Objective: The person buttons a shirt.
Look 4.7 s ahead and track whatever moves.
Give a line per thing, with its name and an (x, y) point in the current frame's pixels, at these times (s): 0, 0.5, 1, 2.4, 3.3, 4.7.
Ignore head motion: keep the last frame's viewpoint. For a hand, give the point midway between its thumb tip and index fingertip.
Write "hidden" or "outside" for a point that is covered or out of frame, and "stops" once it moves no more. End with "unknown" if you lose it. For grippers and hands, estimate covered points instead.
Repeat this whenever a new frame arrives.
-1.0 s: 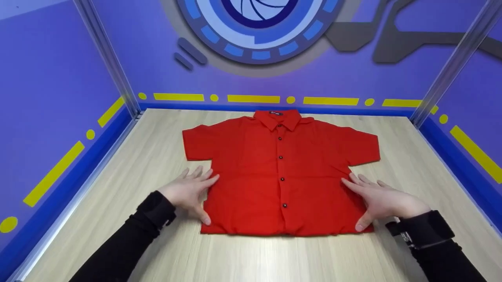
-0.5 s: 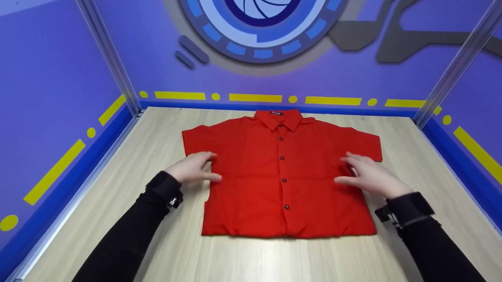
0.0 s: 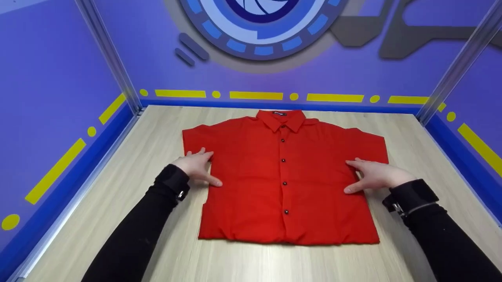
left hand: (222, 170) (240, 177) (263, 176) (249, 184) unknown
right hand: (347, 178) (336, 183) (315, 180) (317, 180) unknown

